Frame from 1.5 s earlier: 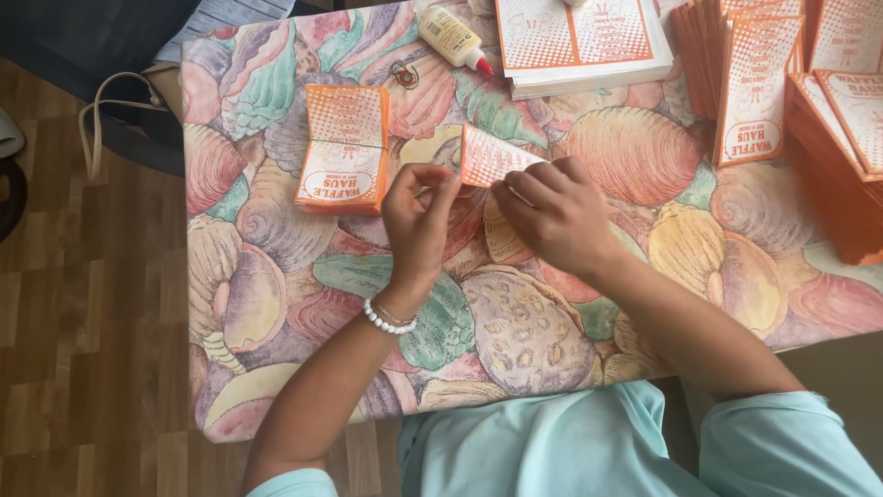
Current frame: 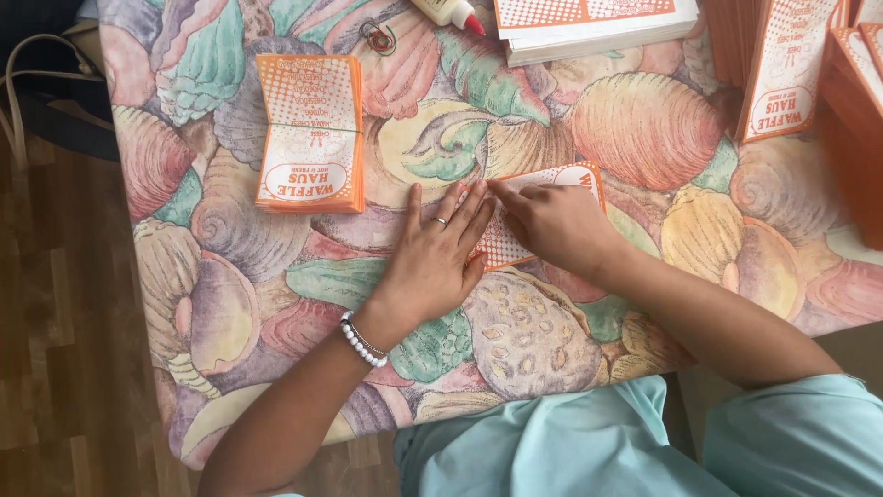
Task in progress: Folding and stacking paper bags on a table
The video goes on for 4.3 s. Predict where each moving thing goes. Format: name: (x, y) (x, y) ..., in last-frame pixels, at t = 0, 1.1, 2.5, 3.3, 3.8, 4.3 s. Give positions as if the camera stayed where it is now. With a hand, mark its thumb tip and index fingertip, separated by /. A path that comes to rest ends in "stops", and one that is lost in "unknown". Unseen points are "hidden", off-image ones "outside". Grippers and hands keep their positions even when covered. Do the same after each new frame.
orange and white paper bag: (531, 214) (531, 212) (535, 182) (550, 209) hidden hidden
orange and white paper bag: hidden hidden (545, 183) (683, 151) (597, 210) (562, 263)
left hand: (486, 256)/(493, 201) (485, 260)/(498, 206) (473, 173)/(472, 163) (475, 243)/(507, 228) (581, 229)/(565, 165) (550, 271)/(564, 224)
right hand: (510, 208)/(489, 181) (538, 221)/(509, 193) (580, 163)/(588, 125) (706, 122)/(712, 110) (673, 171)/(629, 123) (747, 108)/(778, 76)

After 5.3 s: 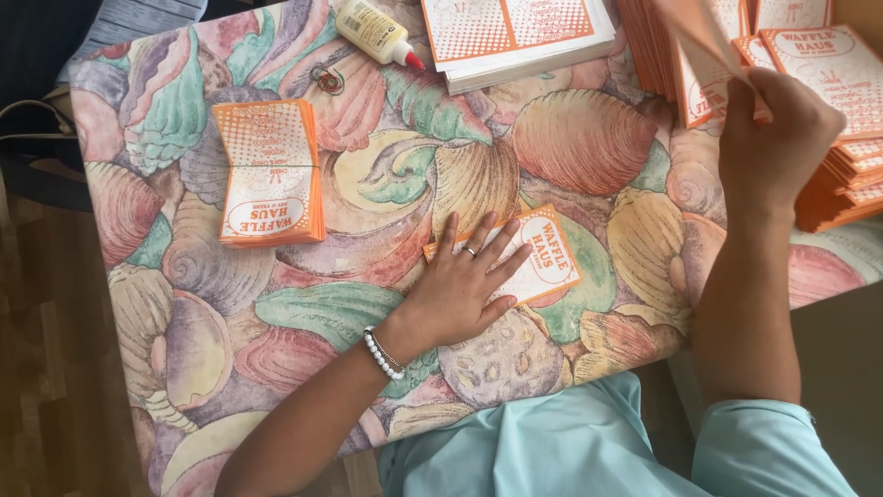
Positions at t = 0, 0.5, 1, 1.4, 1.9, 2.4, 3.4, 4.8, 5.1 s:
orange and white paper bag: (704, 39) (518, 221) (504, 260) (495, 226) (358, 152) (494, 285) (473, 264) (496, 270) (482, 276)
orange and white paper bag: hidden hidden hidden hidden hidden hidden (499, 317) (449, 332) (449, 332)
orange and white paper bag: hidden hidden (511, 257) (505, 221) (533, 185) (586, 145) (595, 244) (533, 334) (533, 334)
left hand: (516, 301)/(530, 246) (447, 231)/(449, 219) (447, 228)/(455, 219) (430, 218)/(431, 208) (304, 179)/(307, 197) (417, 276)/(451, 271) (432, 281)/(452, 286) (454, 277)/(447, 271) (459, 274)/(454, 270)
right hand: (746, 75)/(737, 99) (552, 212)/(561, 160) (567, 157)/(583, 126) (545, 188)/(557, 126) (583, 169)/(580, 133) (636, 147)/(617, 119) (656, 225)/(619, 213) (524, 254)/(523, 250) (488, 284)/(486, 252)

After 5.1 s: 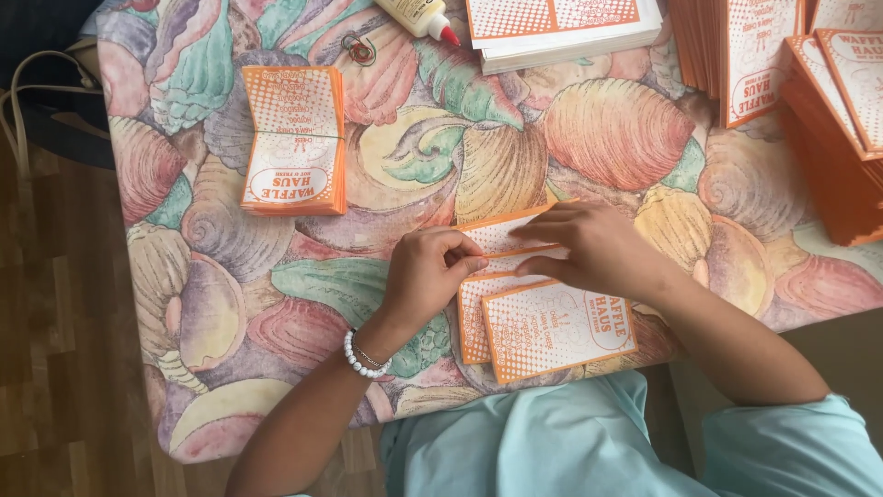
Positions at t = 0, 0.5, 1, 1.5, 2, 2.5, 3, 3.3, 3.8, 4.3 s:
orange and white paper bag: (559, 329) (559, 329) (533, 321) (530, 315) (538, 326) stops
orange and white paper bag: (762, 55) (762, 55) (762, 55) (762, 55) (762, 55) (756, 48) (628, 200) (574, 205) (482, 209) (544, 227)
orange and white paper bag: hidden hidden hidden hidden hidden hidden hidden (571, 189) (599, 181) (750, 105)
left hand: (484, 261)/(479, 256) (468, 263)/(461, 245) (524, 328)/(505, 264) (504, 333)/(456, 269) (546, 265)/(522, 207) (538, 255)/(517, 207) (556, 193)/(527, 85) (492, 177)/(468, 176) (435, 175)/(417, 205) (451, 205)/(453, 197)
right hand: (515, 272)/(515, 240) (569, 314)/(559, 256) (532, 317)/(522, 255) (535, 301)/(545, 236) (705, 113)/(767, 118) (787, 74)/(767, 111) (742, 129)/(708, 137) (608, 165)/(644, 55) (644, 159)/(648, 140) (783, 90)/(780, 83)

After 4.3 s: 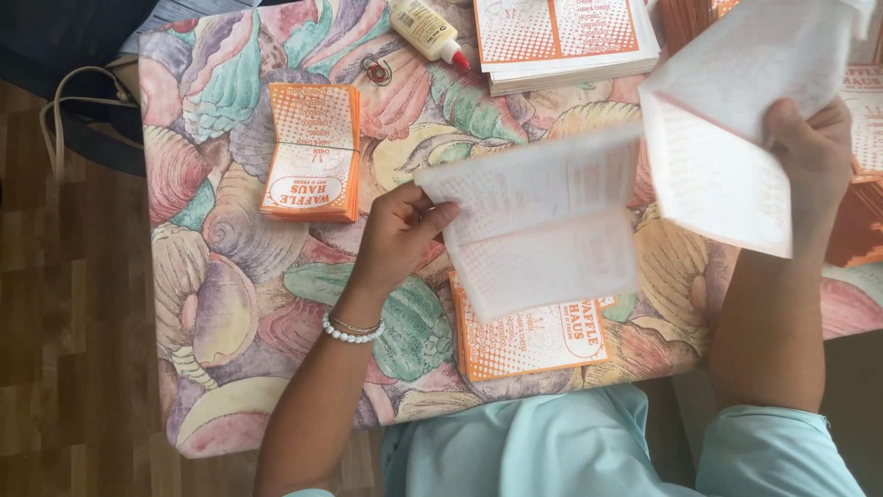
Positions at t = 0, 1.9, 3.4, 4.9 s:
orange and white paper bag: (738, 124) (807, 291) (519, 216) hidden
orange and white paper bag: (768, 51) (768, 51) (768, 51) (524, 185)
left hand: (455, 209)/(457, 202) (486, 357)/(516, 334) (517, 220)/(524, 170) (461, 174)/(463, 161)
right hand: (768, 110)/(764, 104) (816, 237)/(752, 206) (731, 90)/(740, 92) (581, 160)/(603, 109)

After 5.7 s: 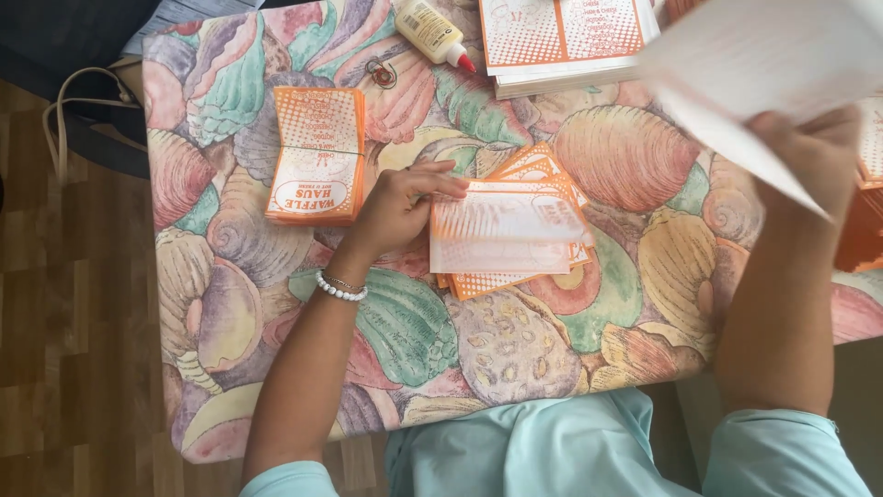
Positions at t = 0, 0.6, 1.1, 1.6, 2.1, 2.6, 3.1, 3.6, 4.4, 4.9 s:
orange and white paper bag: (508, 228) (517, 260) (517, 260) hidden hidden hidden hidden hidden hidden hidden
orange and white paper bag: hidden (490, 189) (490, 224) hidden hidden hidden hidden hidden hidden hidden
orange and white paper bag: (759, 83) (654, 181) (559, 185) (523, 235) (522, 233) (522, 233) hidden hidden hidden hidden
orange and white paper bag: (777, 61) (777, 61) (777, 61) (777, 61) (777, 52) (580, 233) (540, 215) (439, 133) (539, 203) (449, 136)
orange and white paper bag: hidden hidden hidden hidden hidden hidden (538, 211) (568, 164) (544, 236) (532, 274)
orange and white paper bag: hidden hidden hidden hidden hidden hidden hidden hidden (543, 203) (549, 184)
left hand: (427, 195)/(463, 198) (432, 170)/(442, 163) (403, 174)/(443, 171) (494, 228)/(504, 184) (498, 209)/(492, 196) (504, 218)/(500, 168) (472, 184)/(470, 169) (377, 137)/(378, 141) (463, 182)/(463, 176) (386, 137)/(385, 141)
right hand: (755, 118)/(774, 162) (712, 179)/(706, 163) (599, 192)/(579, 159) (684, 134)/(737, 74) (787, 135)/(767, 155) (608, 202)/(617, 201) (581, 188)/(601, 147) (603, 168)/(621, 137) (583, 182)/(623, 140) (602, 171)/(612, 157)

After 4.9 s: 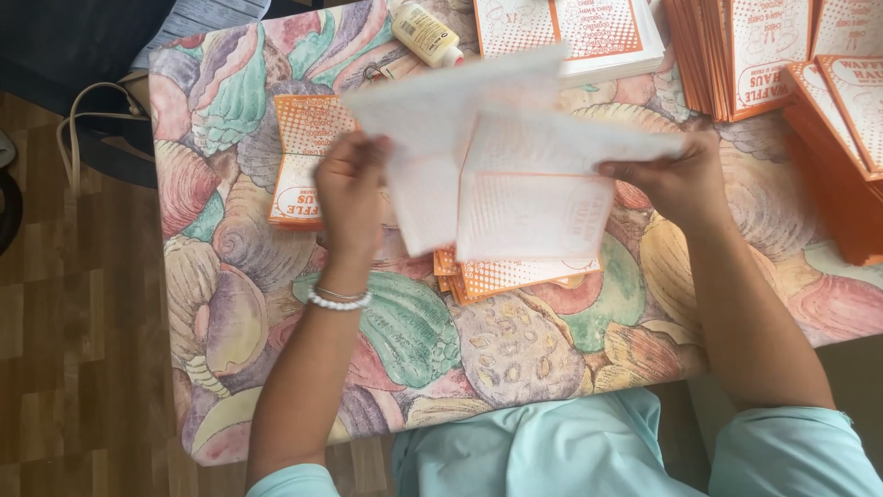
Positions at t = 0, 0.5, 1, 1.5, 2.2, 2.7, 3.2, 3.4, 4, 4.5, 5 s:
orange and white paper bag: (441, 138) (528, 223) (522, 251) (522, 251) hidden hidden hidden hidden hidden hidden hidden
orange and white paper bag: (767, 48) (767, 48) (758, 44) (541, 202) (541, 195) (421, 114) (523, 194) (446, 171) (459, 130) (525, 258) (525, 258)
orange and white paper bag: hidden hidden hidden hidden (553, 192) (524, 267) (524, 267) (524, 267) (524, 267) hidden hidden
orange and white paper bag: hidden hidden hidden hidden hidden hidden (546, 192) (597, 171) (543, 214) (557, 206) (557, 206)
orange and white paper bag: hidden hidden hidden (762, 48) (762, 48) (762, 48) (762, 48) (762, 48) (762, 48) (762, 48) (726, 47)
left hand: (381, 141)/(381, 145) (444, 189)/(468, 180) (453, 208)/(482, 217) (480, 204)/(453, 132) (468, 190)/(470, 181) (356, 131)/(352, 141) (450, 178)/(454, 173) (400, 149)/(392, 159) (371, 141)/(373, 129) (470, 220)/(487, 231) (464, 190)/(480, 181)
right hand: (598, 168)/(608, 154) (666, 161)/(623, 137) (740, 106)/(730, 105) (617, 186)/(636, 179) (586, 176)/(597, 152) (619, 238)/(574, 173) (588, 176)/(599, 160) (653, 152)/(671, 131) (604, 197)/(562, 188) (714, 121)/(742, 130) (744, 92)/(739, 120)

